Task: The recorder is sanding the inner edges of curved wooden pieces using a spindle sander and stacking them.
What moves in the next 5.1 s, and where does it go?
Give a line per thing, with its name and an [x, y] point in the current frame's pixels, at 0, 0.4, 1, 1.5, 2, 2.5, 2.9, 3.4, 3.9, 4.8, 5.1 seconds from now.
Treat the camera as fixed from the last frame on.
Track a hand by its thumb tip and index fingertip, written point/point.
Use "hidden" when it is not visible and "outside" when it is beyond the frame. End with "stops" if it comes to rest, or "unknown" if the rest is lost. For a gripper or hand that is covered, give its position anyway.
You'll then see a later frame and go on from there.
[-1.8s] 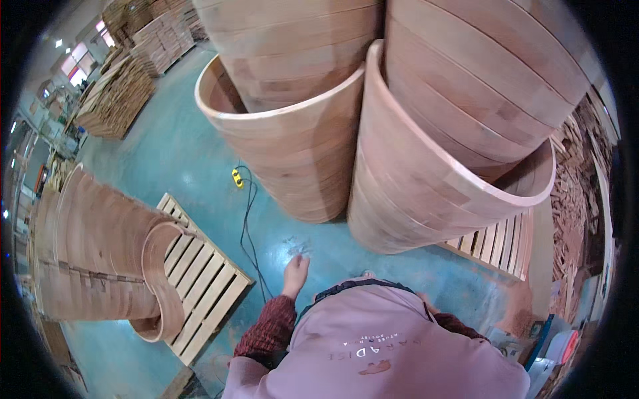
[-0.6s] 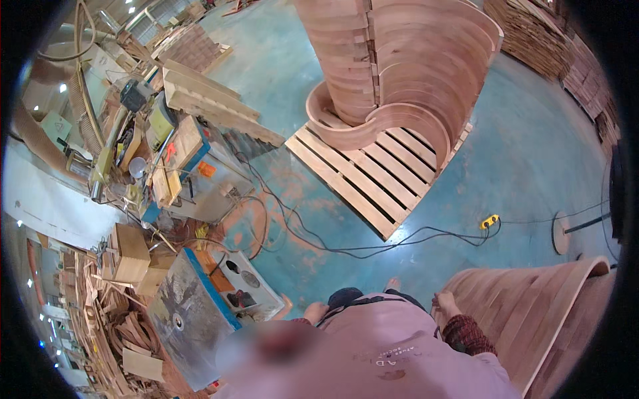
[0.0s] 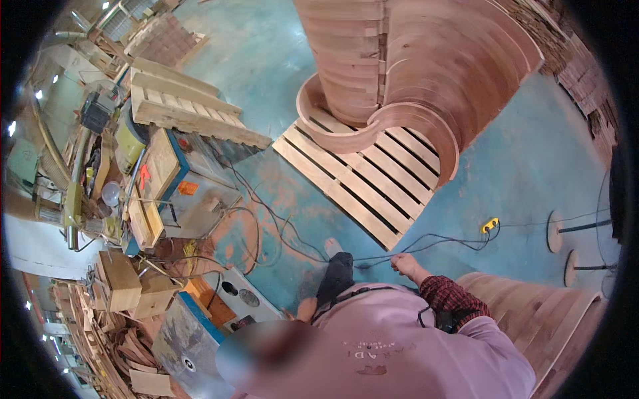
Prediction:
curved semicircular wooden piece: [310, 125] [310, 125] [310, 125] [308, 125] [301, 165] [304, 220] [300, 266] [310, 336] [283, 366] [269, 379] [264, 384]
left hand: [317, 297]/[314, 300] [302, 220]/[302, 221] [361, 187]/[363, 198] [356, 184]/[361, 193] [332, 203]/[338, 207] [250, 213]/[245, 212] [239, 283]/[236, 279] [253, 368]/[251, 367] [219, 391]/[218, 386] [209, 384]/[208, 379] [209, 384]/[207, 380]
right hand: [391, 258]/[392, 264] [387, 208]/[392, 206] [350, 150]/[355, 157] [357, 141]/[355, 148] [367, 172]/[368, 177] [378, 188]/[378, 185] [347, 183]/[343, 173] [307, 284]/[299, 252] [266, 322]/[261, 303] [272, 332]/[269, 313] [270, 336]/[266, 317]

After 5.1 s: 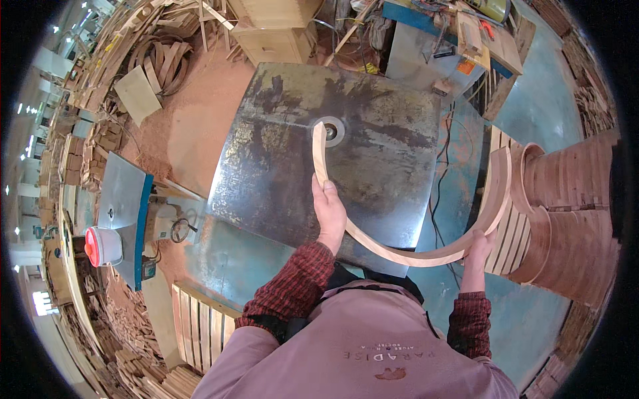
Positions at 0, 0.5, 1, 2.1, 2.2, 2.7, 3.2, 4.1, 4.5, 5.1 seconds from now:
curved semicircular wooden piece: [417, 259] [412, 258] [416, 251] [410, 215] [411, 212] [392, 189] [369, 159] [303, 143] [297, 157] [288, 190]
left hand: [328, 182]/[316, 173] [326, 182]/[313, 174] [327, 171]/[316, 164] [321, 123]/[316, 116] [321, 119]/[317, 112] [313, 96]/[312, 94] [296, 76]/[294, 78] [230, 98]/[234, 99] [208, 125]/[211, 125] [192, 181]/[189, 179]
right hand: [478, 231]/[488, 217] [476, 230]/[486, 216] [476, 224]/[489, 210] [469, 198]/[483, 188] [467, 195]/[483, 185] [458, 177]/[468, 169] [449, 146]/[461, 142] [384, 99]/[398, 91] [360, 104]/[376, 92] [333, 121]/[345, 102]

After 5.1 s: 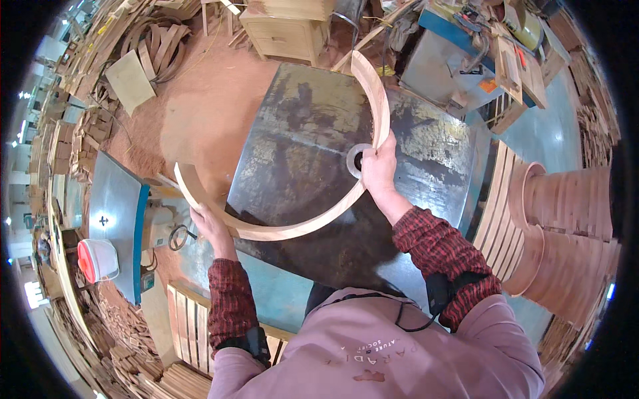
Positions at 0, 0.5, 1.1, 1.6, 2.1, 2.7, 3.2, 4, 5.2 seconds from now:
curved semicircular wooden piece: [318, 222] [319, 250] [319, 252] [310, 275] [307, 292] [298, 311] [318, 273] [415, 303] [432, 281]
left hand: [201, 203]/[196, 198] [345, 244]/[333, 238] [343, 249]/[330, 252] [323, 280]/[312, 278] [312, 294]/[306, 294] [310, 313]/[300, 313] [347, 349]/[350, 322] [348, 213]/[341, 199] [357, 177]/[348, 164]
right hand: [371, 149]/[386, 128] [365, 172]/[378, 149] [364, 117]/[368, 95] [374, 157]/[382, 129] [380, 184]/[392, 157] [383, 200]/[396, 181] [414, 220]/[370, 217] [476, 278]/[475, 273] [484, 257]/[491, 249]

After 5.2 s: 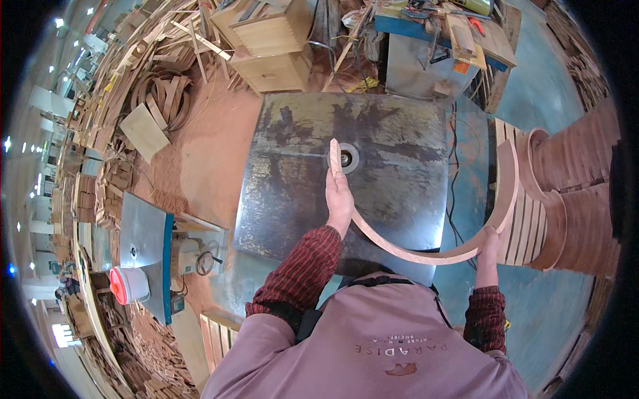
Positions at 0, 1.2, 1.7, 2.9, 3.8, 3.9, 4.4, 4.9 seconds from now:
curved semicircular wooden piece: [434, 258] [449, 233] [435, 228] [369, 172] [318, 187] [317, 195] [323, 224] [339, 232]
left hand: [338, 172]/[332, 165] [338, 146]/[333, 141] [332, 133]/[336, 134] [286, 102]/[287, 103] [218, 175]/[223, 174] [216, 192]/[221, 189] [221, 242]/[211, 240] [355, 227]/[339, 217]
right hand: [489, 227]/[496, 218] [488, 208]/[496, 200] [484, 204]/[490, 197] [445, 141]/[460, 133] [364, 112]/[375, 95] [357, 115]/[365, 98] [343, 137]/[347, 116] [345, 158]/[348, 136]

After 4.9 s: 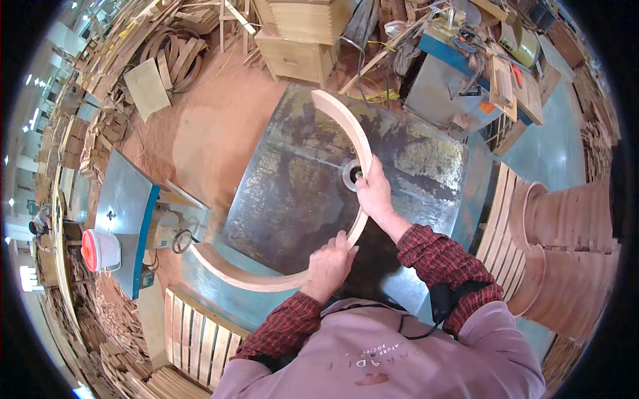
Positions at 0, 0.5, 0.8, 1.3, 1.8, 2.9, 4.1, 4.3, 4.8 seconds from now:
curved semicircular wooden piece: [339, 251] [340, 253] [335, 263] [318, 282] [306, 294] [290, 319] [485, 233] [491, 262] [486, 241]
left hand: [357, 250]/[343, 236] [355, 254]/[343, 250] [347, 269]/[337, 262] [327, 289]/[319, 282] [319, 300]/[309, 296] [297, 322]/[287, 320] [447, 235]/[457, 218] [428, 205]/[440, 183] [419, 170]/[422, 158]
right hand: [362, 176]/[371, 153] [339, 113]/[337, 96] [347, 125]/[346, 106] [360, 147]/[363, 126] [369, 166]/[373, 143] [386, 202]/[393, 184] [463, 325]/[469, 312] [453, 341]/[458, 330] [464, 334]/[455, 324]

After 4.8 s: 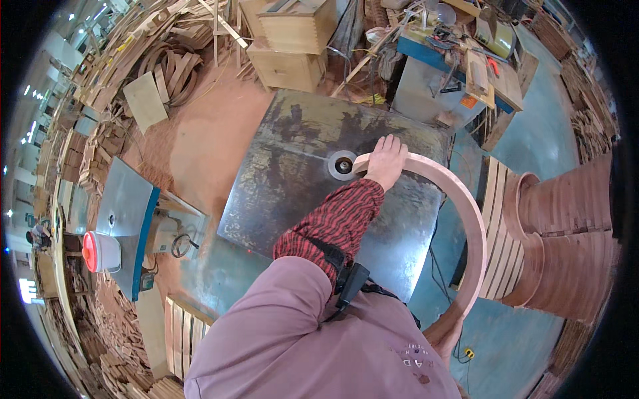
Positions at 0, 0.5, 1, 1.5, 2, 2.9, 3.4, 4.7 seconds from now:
curved semicircular wooden piece: [472, 219] [468, 205] [461, 200] [448, 195] [438, 191] [432, 188] [424, 186] [338, 164]
left hand: [400, 157]/[401, 146] [390, 151]/[390, 144] [379, 155]/[380, 147] [359, 161]/[358, 152] [346, 166]/[344, 159] [335, 170]/[332, 163] [325, 174]/[319, 166] [237, 208]/[232, 206]
right hand: [463, 318]/[453, 310] [471, 306]/[457, 300] [468, 304]/[455, 301] [466, 300]/[451, 299] [463, 296]/[451, 294] [460, 296]/[450, 292] [458, 290]/[449, 286] [420, 226]/[416, 223]

